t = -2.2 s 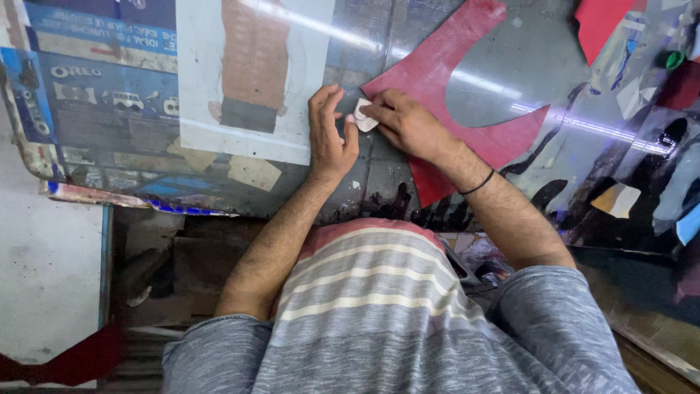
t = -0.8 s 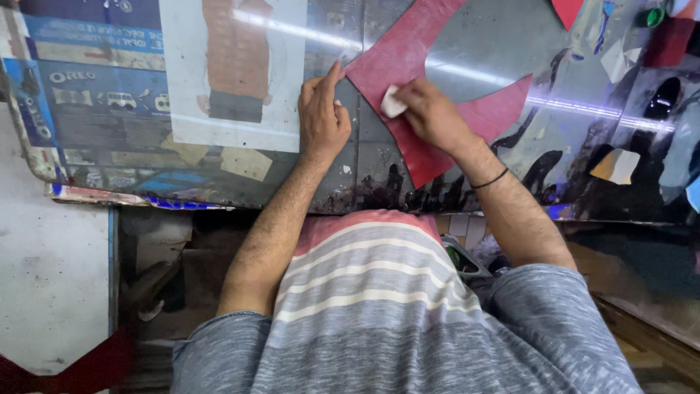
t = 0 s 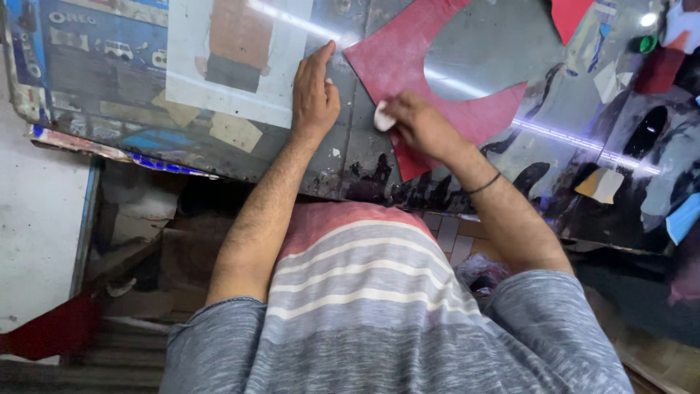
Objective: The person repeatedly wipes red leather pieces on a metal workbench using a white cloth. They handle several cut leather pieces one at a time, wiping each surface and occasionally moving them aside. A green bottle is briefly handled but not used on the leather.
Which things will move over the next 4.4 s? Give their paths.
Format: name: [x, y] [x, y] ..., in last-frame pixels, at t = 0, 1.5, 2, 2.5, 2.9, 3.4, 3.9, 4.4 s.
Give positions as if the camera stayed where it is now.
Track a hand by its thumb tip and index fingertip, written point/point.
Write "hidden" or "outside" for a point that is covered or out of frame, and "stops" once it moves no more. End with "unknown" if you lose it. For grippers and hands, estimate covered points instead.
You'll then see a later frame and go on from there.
white cloth: [384, 116] [418, 146] [472, 120] [538, 114] [490, 124] [435, 133] [486, 92] [461, 113]
right hand: [398, 127]/[382, 109] [438, 145]/[427, 134] [486, 127]/[487, 110] [524, 129]/[524, 116] [497, 139]/[500, 121] [455, 136]/[454, 118] [481, 109]/[481, 91] [490, 115]/[485, 98]

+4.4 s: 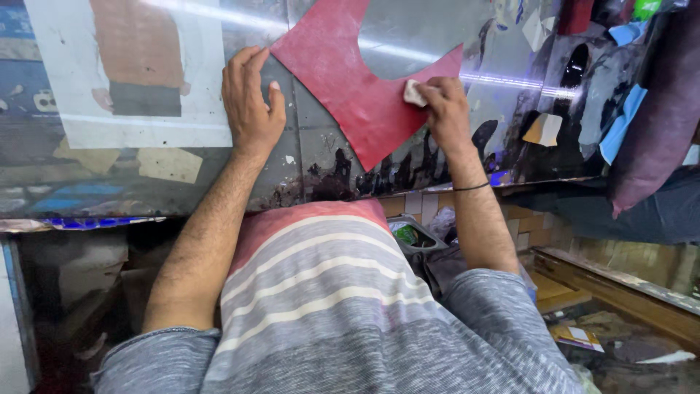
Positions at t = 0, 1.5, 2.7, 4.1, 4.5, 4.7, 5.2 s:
white cloth: [415, 93] [413, 162] [378, 132] [420, 100] [467, 52] [431, 91] [399, 81]
left hand: [273, 84]/[265, 49] [351, 182]/[356, 167] [271, 71]/[267, 41] [288, 57]/[285, 26] [291, 51]/[284, 23] [292, 54]/[286, 26] [299, 72]/[283, 47]
right hand: [445, 90]/[436, 74] [412, 163]/[415, 152] [384, 141]/[384, 126] [425, 111]/[422, 91] [456, 68]/[461, 49] [424, 108]/[427, 88] [400, 81]/[397, 58]

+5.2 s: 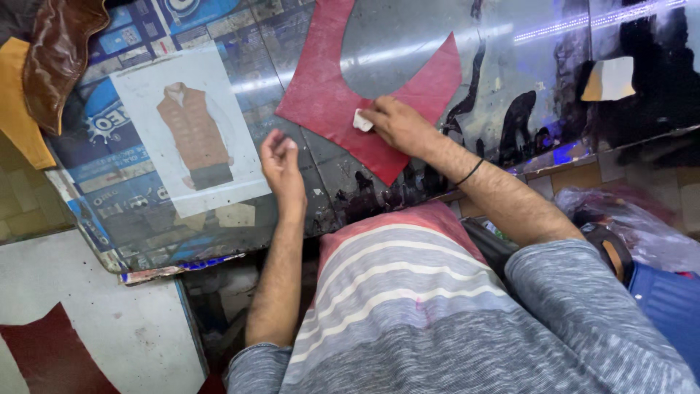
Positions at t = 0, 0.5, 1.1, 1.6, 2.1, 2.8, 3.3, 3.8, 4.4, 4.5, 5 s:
white cloth: [363, 120] [349, 66] outside [445, 50] [496, 20] [478, 73] [478, 73] hidden hidden hidden hidden
U-shaped red leather piece: [341, 112] [341, 112] [341, 112] [342, 125] [347, 123] [340, 128] [277, 205] [142, 362] [5, 352] [38, 336] [22, 339]
left hand: [294, 144]/[278, 130] [335, 162]/[323, 148] [325, 164]/[317, 152] [332, 147]/[335, 149] [324, 140]/[321, 137] [315, 139]/[321, 135] [226, 229]/[236, 212] outside/[114, 383] outside [33, 362]/[40, 348] [20, 364]/[33, 343]
right hand: [379, 113]/[367, 98] [360, 85]/[345, 67] outside [456, 61]/[447, 42] [501, 30]/[505, 0] [390, 170]/[367, 171] [332, 226]/[315, 213] [140, 357]/[132, 352] [74, 368]/[64, 365] [121, 344]/[99, 343] [148, 308]/[121, 316]

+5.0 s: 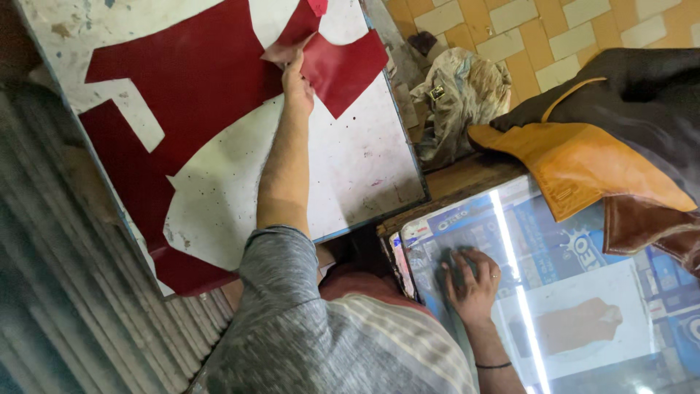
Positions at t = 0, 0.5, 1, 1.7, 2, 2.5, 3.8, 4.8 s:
U-shaped red leather piece: [326, 59] [335, 25] outside outside outside [277, 8] [311, 23] outside
left hand: [300, 52]/[300, 51] [306, 6]/[312, 7] outside [235, 8]/[237, 7] [228, 2]/[239, 2] [285, 8]/[295, 11] outside outside
right hand: [447, 266]/[455, 251] [443, 263]/[449, 247] [440, 260]/[447, 245] [438, 256]/[445, 241] [439, 256]/[446, 241] [435, 256]/[441, 242] [427, 245]/[433, 230] [418, 242]/[425, 226]

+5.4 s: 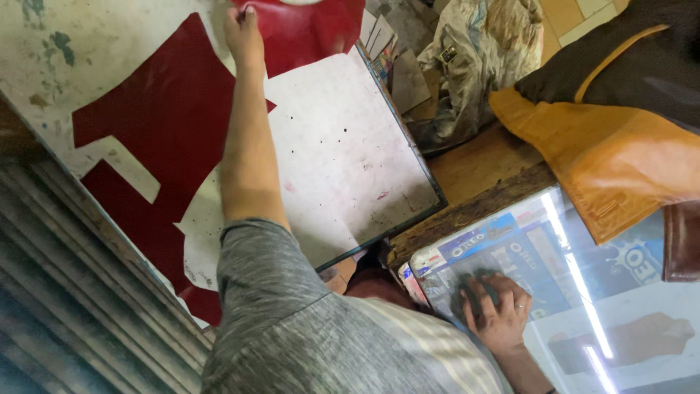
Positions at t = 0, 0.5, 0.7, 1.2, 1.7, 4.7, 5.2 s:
U-shaped red leather piece: [301, 31] [294, 43] [296, 49] [262, 29] [226, 9] outside outside
left hand: [253, 10]/[251, 8] [259, 39]/[233, 11] [259, 22]/[244, 3] [231, 7]/outside [207, 27]/[179, 13] outside unknown
right hand: [466, 296]/[472, 280] [464, 293]/[470, 279] [464, 296]/[469, 282] [464, 290]/[469, 274] [463, 287]/[469, 271] [416, 196]/[429, 185] [419, 200]/[434, 189]

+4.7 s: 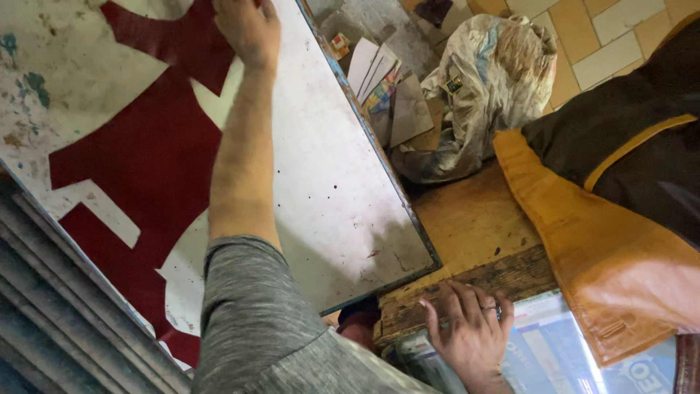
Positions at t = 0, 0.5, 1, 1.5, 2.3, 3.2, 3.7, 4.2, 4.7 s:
U-shaped red leather piece: [197, 42] [192, 45] [187, 48] [340, 63] hidden hidden hidden hidden hidden
right hand: [429, 300]/[448, 285] [433, 307]/[453, 293] [432, 312]/[451, 295] [525, 328]/[551, 312] outside outside outside outside outside

